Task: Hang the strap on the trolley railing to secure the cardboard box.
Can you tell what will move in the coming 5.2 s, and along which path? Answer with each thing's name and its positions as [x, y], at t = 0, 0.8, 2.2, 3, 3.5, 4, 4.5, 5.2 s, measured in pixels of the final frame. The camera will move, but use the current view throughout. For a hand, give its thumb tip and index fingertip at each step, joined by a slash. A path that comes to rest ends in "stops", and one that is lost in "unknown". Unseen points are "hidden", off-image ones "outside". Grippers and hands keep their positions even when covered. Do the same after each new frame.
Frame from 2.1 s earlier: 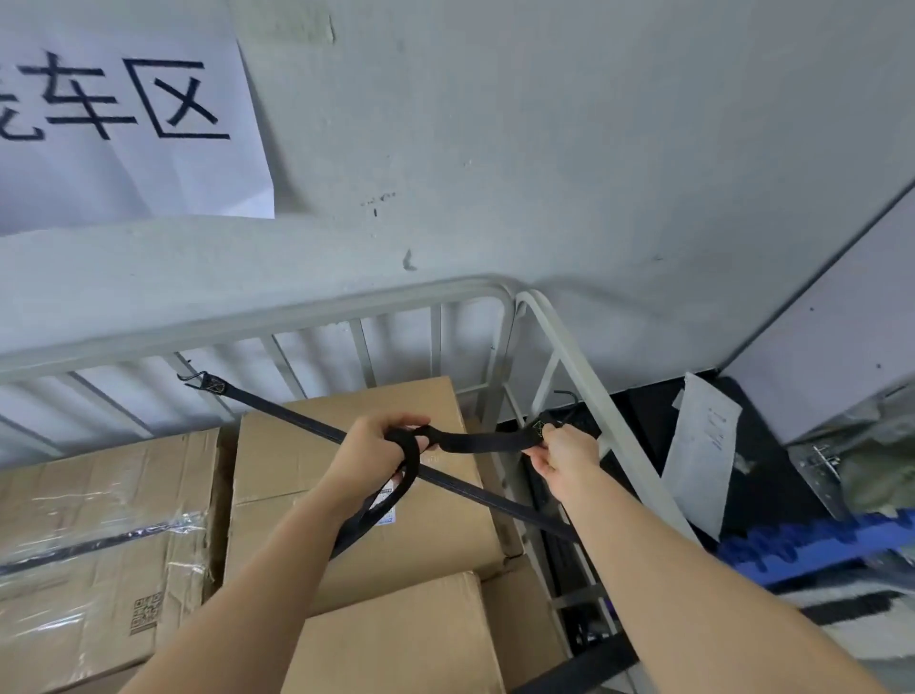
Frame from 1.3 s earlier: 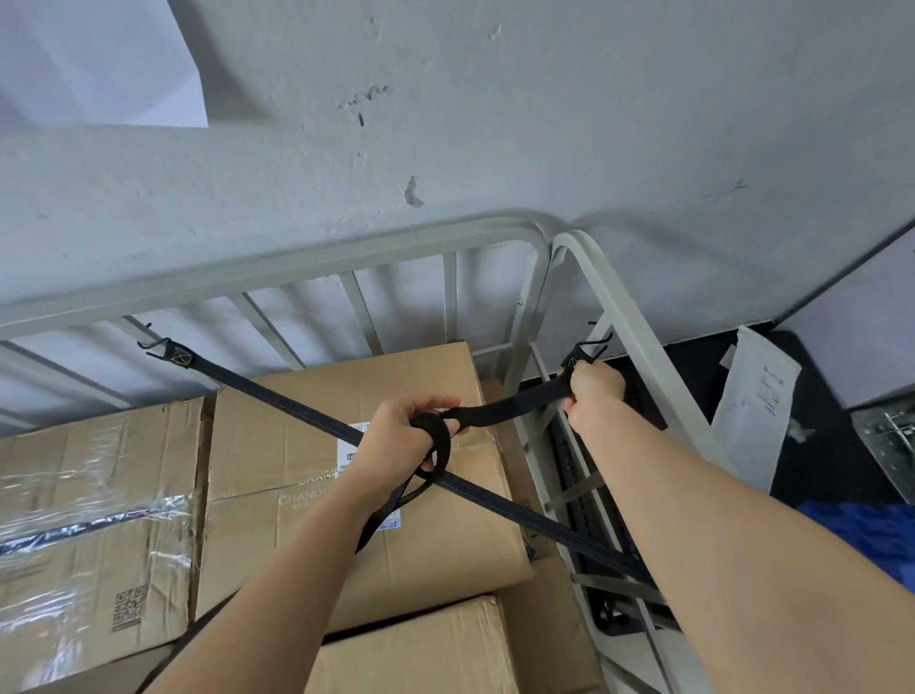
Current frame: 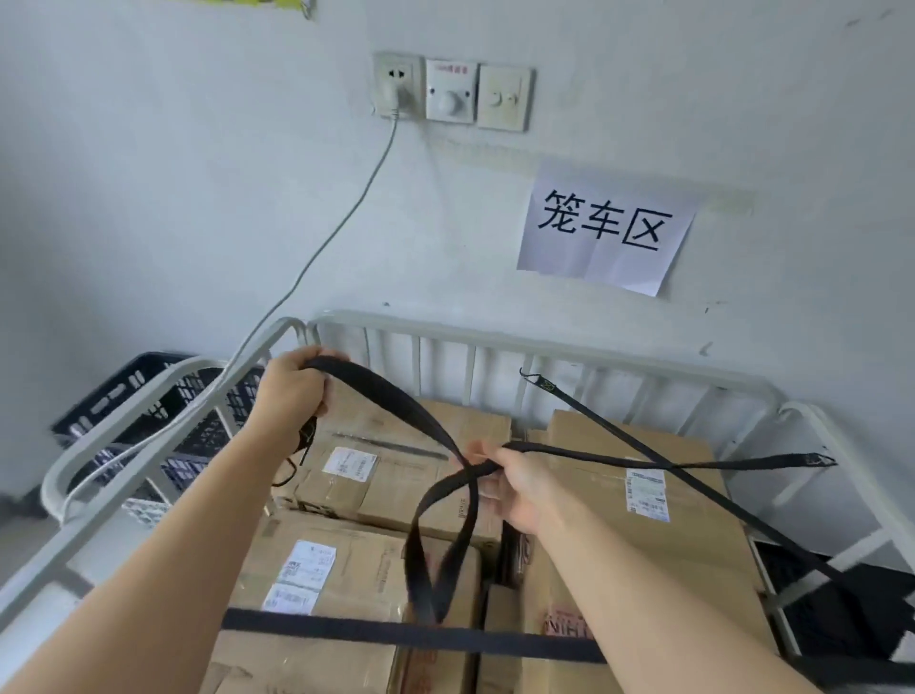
black elastic strap with metal hooks: [469, 475] [255, 465] [326, 427] [365, 432] [342, 445] [335, 446] [228, 427] [220, 529]
left hand: [305, 386]/[345, 365] outside [205, 436]/[201, 450] [198, 451]/[184, 436] [183, 461]/[166, 470] [136, 482]/[144, 450] outside outside
right hand: [482, 447]/[465, 451] [258, 431]/[266, 463] [223, 418]/[233, 431] [282, 423]/[281, 431] [286, 435]/[268, 441] [311, 435]/[276, 441] [186, 402]/[171, 413] [9, 502]/[2, 531]

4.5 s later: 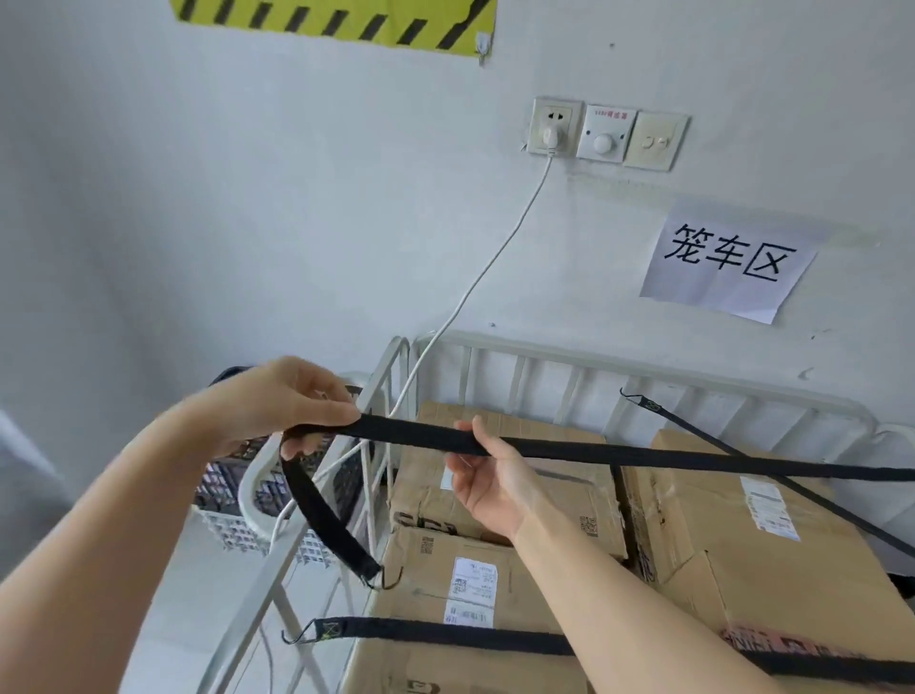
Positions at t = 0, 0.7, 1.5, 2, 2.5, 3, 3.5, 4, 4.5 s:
black elastic strap with metal hooks: [550, 449] [503, 545] [450, 591] [463, 606] [465, 610] [448, 607] [471, 585] [484, 559] [532, 538]
left hand: [370, 427]/[354, 430] [219, 558]/[213, 567] [210, 661]/[202, 649] [198, 615]/[205, 628] [184, 647]/[203, 657] [208, 621]/[225, 631] [217, 568]/[220, 574] [433, 484]/[432, 500] [493, 436]/[496, 452]
right hand: [464, 424]/[451, 434] [308, 519]/[299, 547] [286, 633]/[284, 635] [280, 643]/[281, 650] [305, 624]/[303, 636] [289, 627]/[299, 624] [368, 543]/[361, 546] [473, 453]/[468, 453] [499, 437]/[496, 442]

